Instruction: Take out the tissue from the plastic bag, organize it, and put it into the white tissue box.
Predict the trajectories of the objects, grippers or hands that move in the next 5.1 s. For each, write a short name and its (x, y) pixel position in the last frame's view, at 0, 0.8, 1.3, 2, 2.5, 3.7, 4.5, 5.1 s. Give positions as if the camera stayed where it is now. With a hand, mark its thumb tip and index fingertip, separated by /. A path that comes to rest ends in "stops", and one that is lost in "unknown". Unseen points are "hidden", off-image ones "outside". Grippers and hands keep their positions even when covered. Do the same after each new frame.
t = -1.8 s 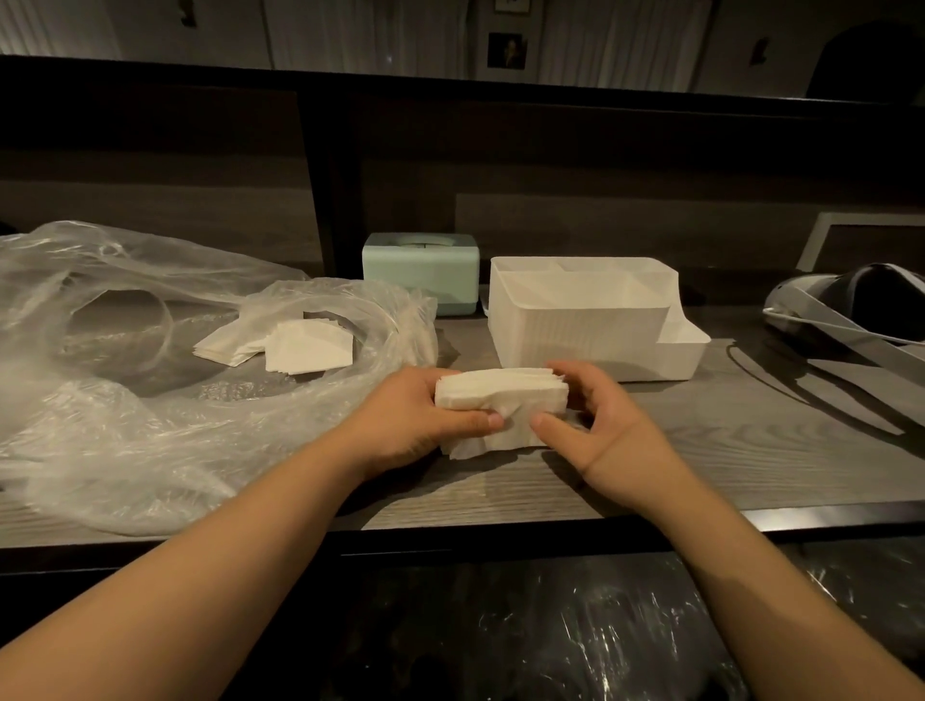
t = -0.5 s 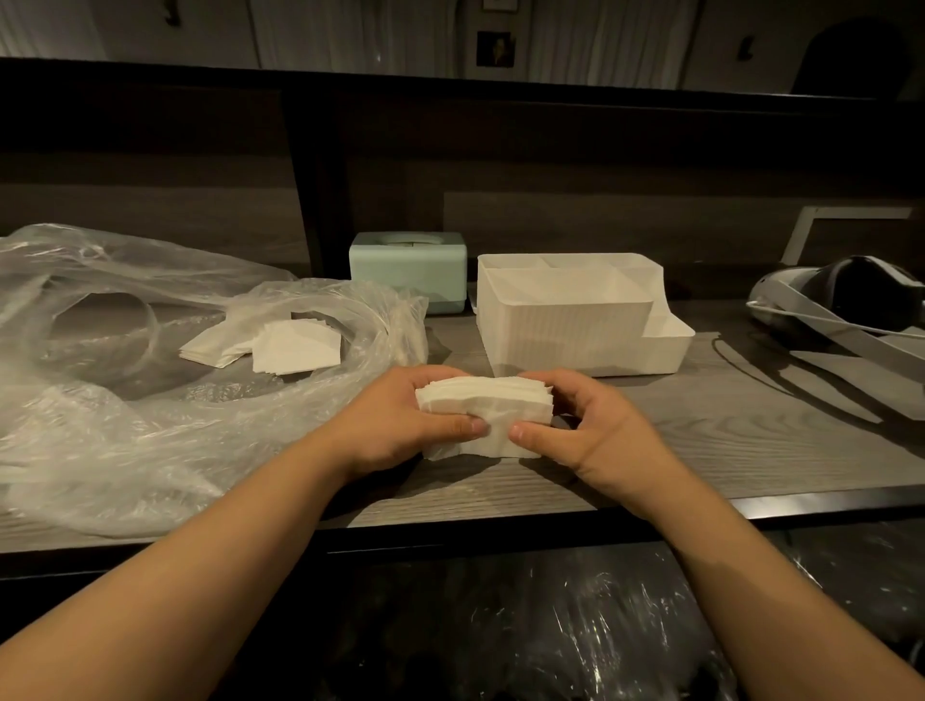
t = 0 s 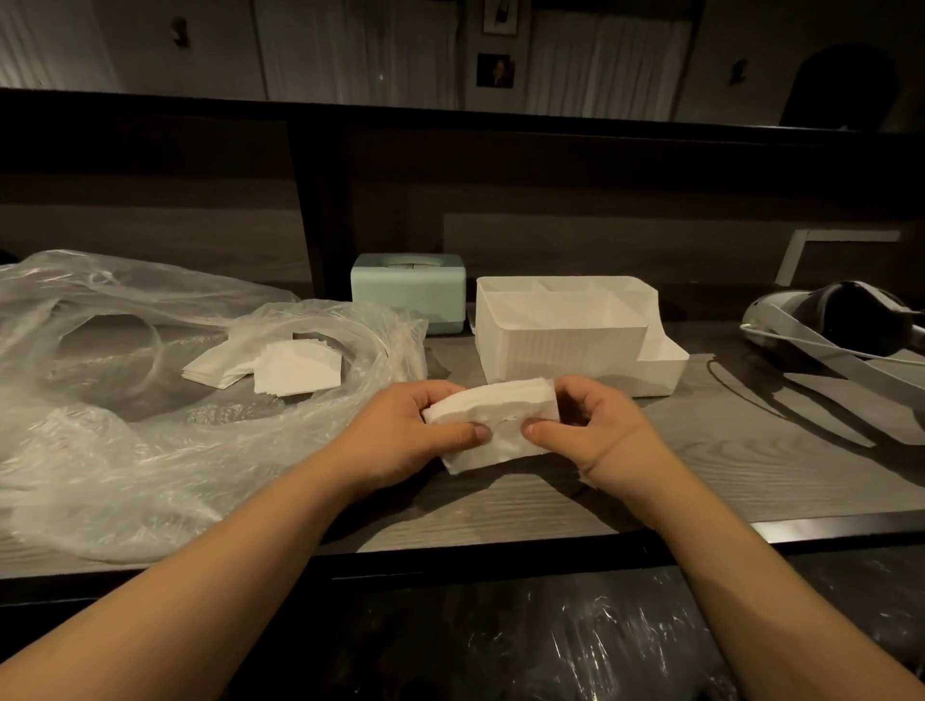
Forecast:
stack of white tissues: (494, 422) (587, 257) (595, 309) hidden hidden (573, 324) stops
stack of white tissues: (264, 364) hidden hidden hidden hidden (272, 360) (270, 336) (243, 374)
left hand: (485, 431)/(487, 409) (592, 266)/(578, 265) (600, 322)/(576, 323) (591, 332)/(575, 334) (572, 328)/(560, 328) (261, 352)/(252, 334) (271, 355)/(275, 349) (236, 345)/(259, 344)
right hand: (522, 426)/(521, 397) (601, 215)/(597, 210) (598, 270)/(584, 272) (591, 310)/(578, 312) (580, 325)/(575, 327) (259, 389)/(283, 343) (308, 349)/(304, 342) (311, 338)/(313, 321)

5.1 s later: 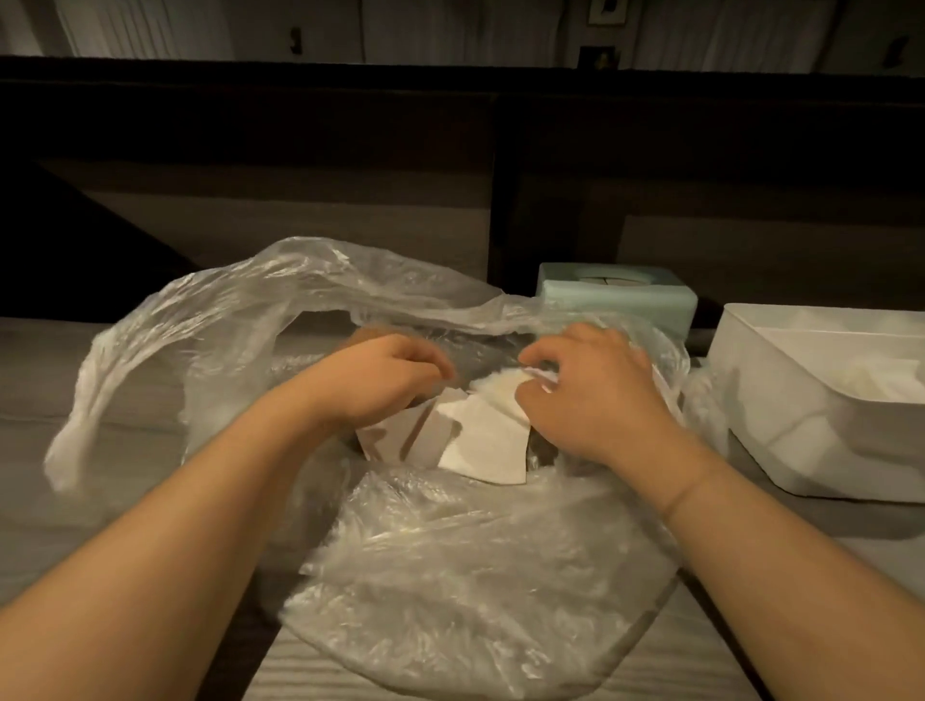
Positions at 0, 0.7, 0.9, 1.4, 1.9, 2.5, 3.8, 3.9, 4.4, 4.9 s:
stack of white tissues: (465, 429) (457, 453) (460, 447) (464, 453) (477, 345) (481, 354) (474, 364) (472, 362) (438, 356) (432, 358)
left hand: (432, 378)/(459, 379) (425, 440)/(434, 442) (437, 446)/(424, 440) (421, 456)/(426, 459) (463, 343)/(492, 341) (422, 276)/(508, 324) (491, 305)/(541, 335) (481, 309)/(528, 330) (450, 308)/(480, 325) (441, 307)/(475, 324)
right hand: (522, 376)/(516, 351) (483, 444)/(414, 407) (480, 446)/(444, 423) (474, 454)/(475, 448) (503, 324)/(497, 331) (500, 335)/(481, 331) (481, 345)/(469, 372) (482, 344)/(472, 380) (517, 405)/(534, 385) (564, 392)/(549, 375)

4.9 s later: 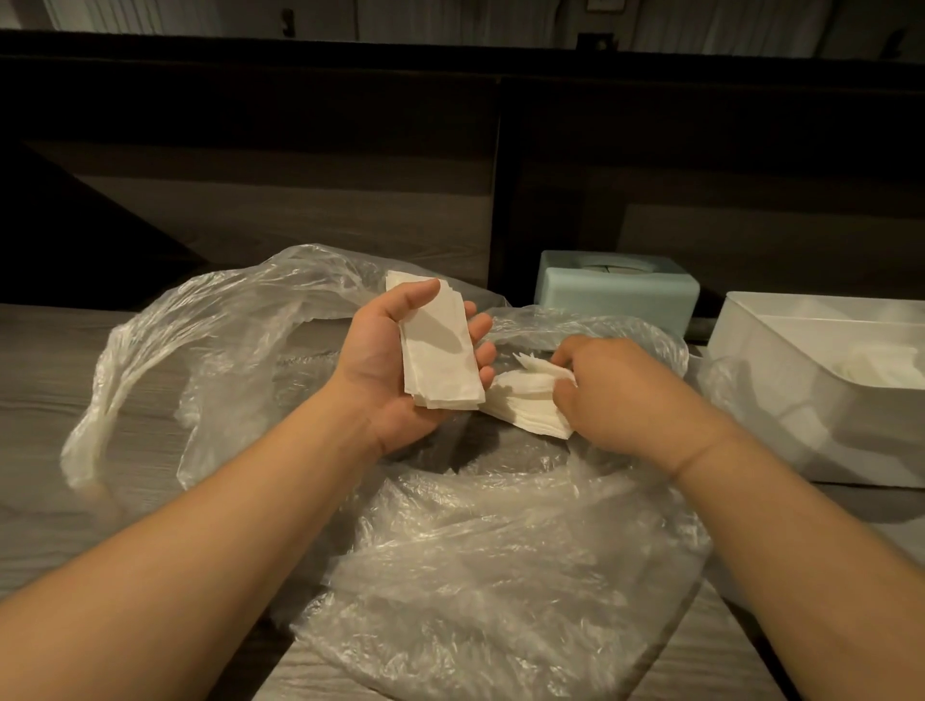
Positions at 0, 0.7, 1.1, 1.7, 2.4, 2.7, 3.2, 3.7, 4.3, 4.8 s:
stack of white tissues: (438, 344) (441, 347) (447, 348) (488, 354) (486, 364) (486, 370) (483, 399) (564, 344) (896, 484) (906, 578)
left hand: (447, 292)/(481, 310) (453, 299)/(484, 314) (463, 286)/(480, 317) (454, 284)/(522, 323) (449, 273)/(547, 344) (462, 268)/(551, 352) (480, 279)/(572, 380) (542, 328)/(548, 345) (892, 511)/(849, 474) outside/(924, 515)
right hand: (569, 379)/(553, 363) (562, 352)/(565, 367) (579, 279)/(566, 279) (512, 333)/(502, 337) (520, 343)/(511, 347) (524, 296)/(506, 335) (495, 346)/(488, 323) (600, 311)/(592, 303) (922, 526)/(923, 447) outside/(871, 462)

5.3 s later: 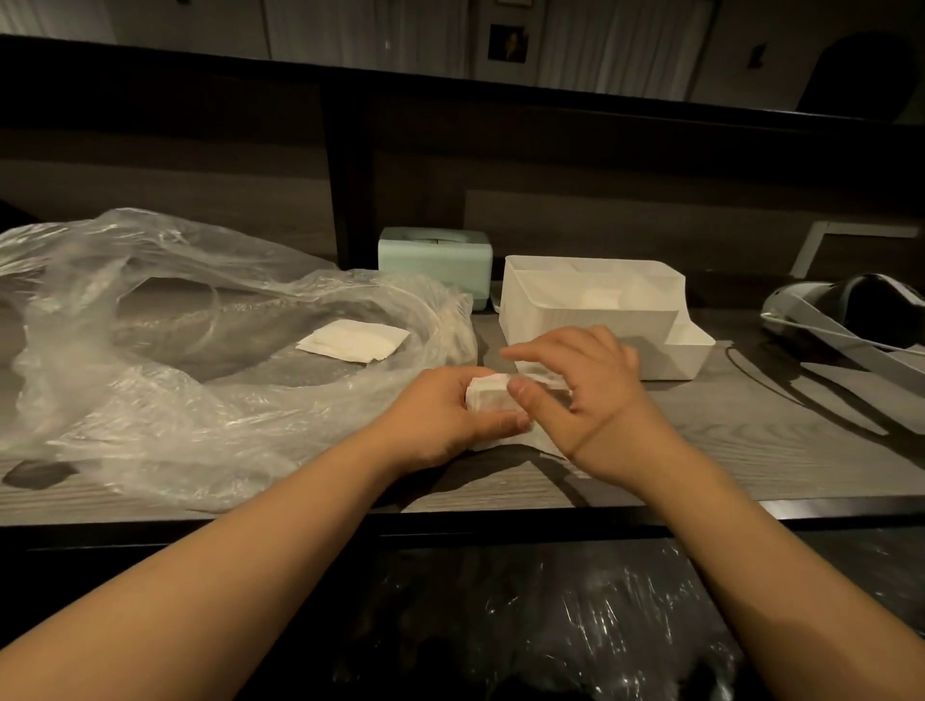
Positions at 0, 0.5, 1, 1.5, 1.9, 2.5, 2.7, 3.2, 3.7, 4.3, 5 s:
stack of white tissues: (513, 405) (518, 404) (518, 410) (525, 412) (520, 408) (506, 371) (511, 399) (531, 413) stops
left hand: (529, 417)/(520, 402) (516, 408)/(517, 386) (519, 427)/(514, 363) (522, 450)/(521, 361) (511, 436)/(504, 410) (505, 386)/(493, 359) (516, 406)/(504, 363) (519, 418)/(520, 394) (519, 424)/(522, 391) (518, 424)/(519, 371) (519, 426)/(515, 404)
right hand: (517, 375)/(496, 349) (521, 416)/(523, 382) (530, 415)/(533, 353) (527, 434)/(542, 346) (504, 414)/(507, 355) (518, 385)/(522, 319) (514, 398)/(521, 358) (546, 386)/(540, 373) (543, 349)/(536, 350) (554, 342)/(559, 334) (520, 386)/(515, 389)

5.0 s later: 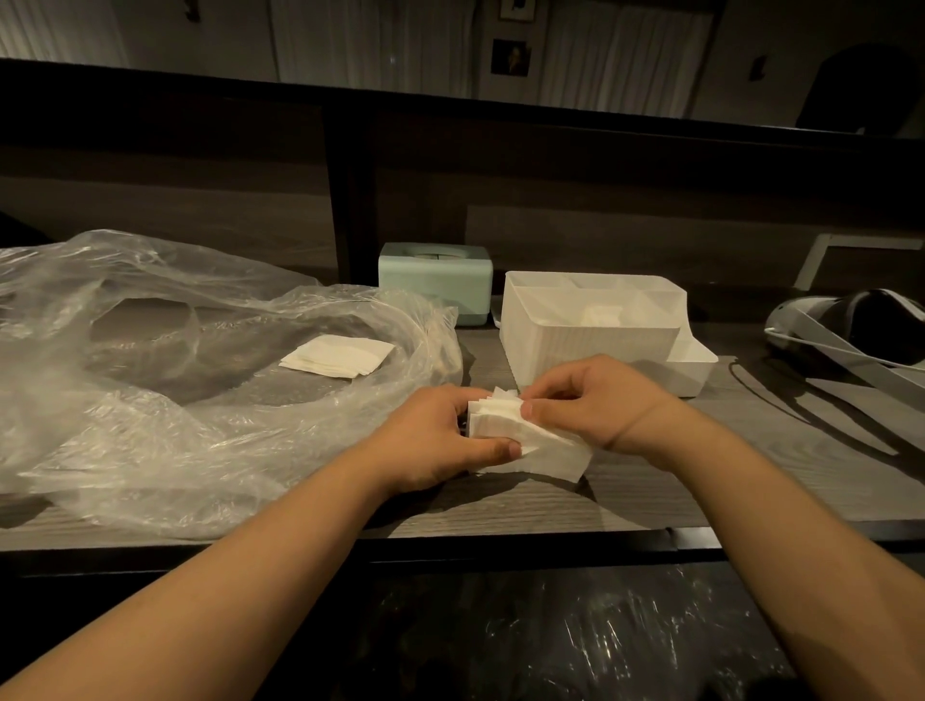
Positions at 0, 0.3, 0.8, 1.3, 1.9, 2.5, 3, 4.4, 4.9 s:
stack of white tissues: (529, 437) (528, 436) (527, 428) (518, 424) (517, 430) (518, 423) (497, 417) (514, 419) (515, 421)
left hand: (518, 447)/(515, 424) (520, 444)/(515, 375) (521, 449)/(514, 383) (519, 441)/(518, 400) (518, 452)/(523, 402) (523, 442)/(515, 402) (515, 450)/(495, 340) (519, 434)/(517, 407) (518, 438)/(514, 390)
right hand: (519, 406)/(514, 409) (505, 397)/(494, 403) (547, 437)/(534, 412) (539, 430)/(548, 392) (544, 439)/(542, 392) (563, 415)/(570, 412) (489, 424)/(473, 364) (543, 427)/(552, 398) (534, 435)/(544, 399)

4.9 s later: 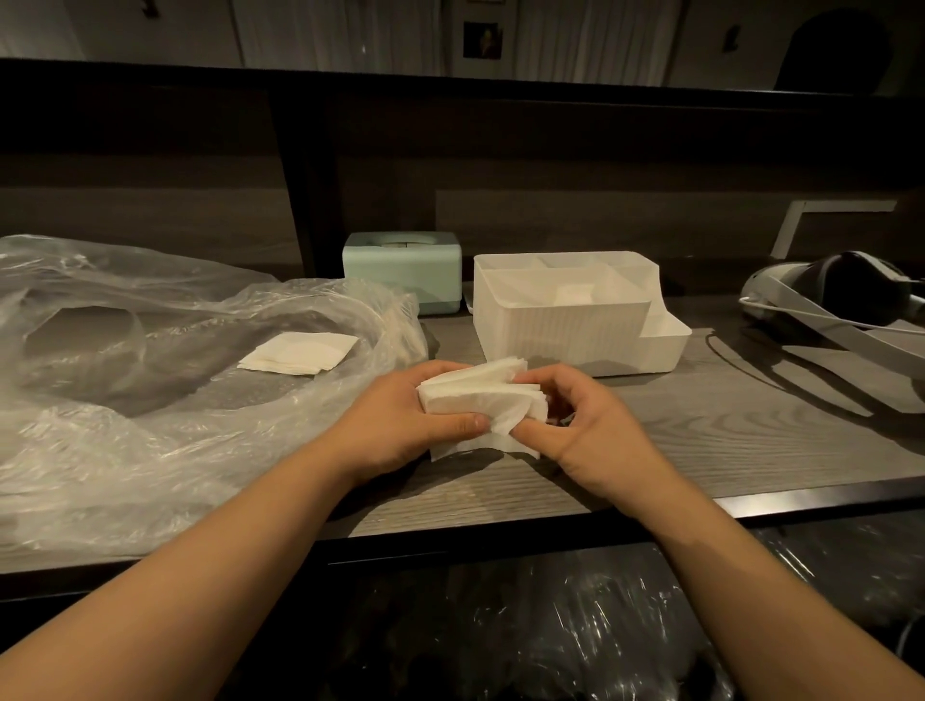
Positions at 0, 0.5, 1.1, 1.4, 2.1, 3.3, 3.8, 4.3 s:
stack of white tissues: (483, 408) (486, 414) (497, 412) (494, 412) (481, 410) (487, 416) (490, 410) (537, 287)
left hand: (486, 425)/(481, 376) (486, 443)/(488, 377) (501, 427)/(443, 338) (496, 424)/(487, 383) (486, 415)/(480, 406) (485, 429)/(476, 420) (490, 431)/(485, 420) (522, 302)/(519, 298)
right hand: (502, 421)/(511, 383) (493, 436)/(502, 366) (503, 420)/(509, 392) (499, 424)/(506, 391) (461, 378)/(464, 363) (486, 404)/(494, 346) (500, 443)/(501, 406) (538, 274)/(551, 251)

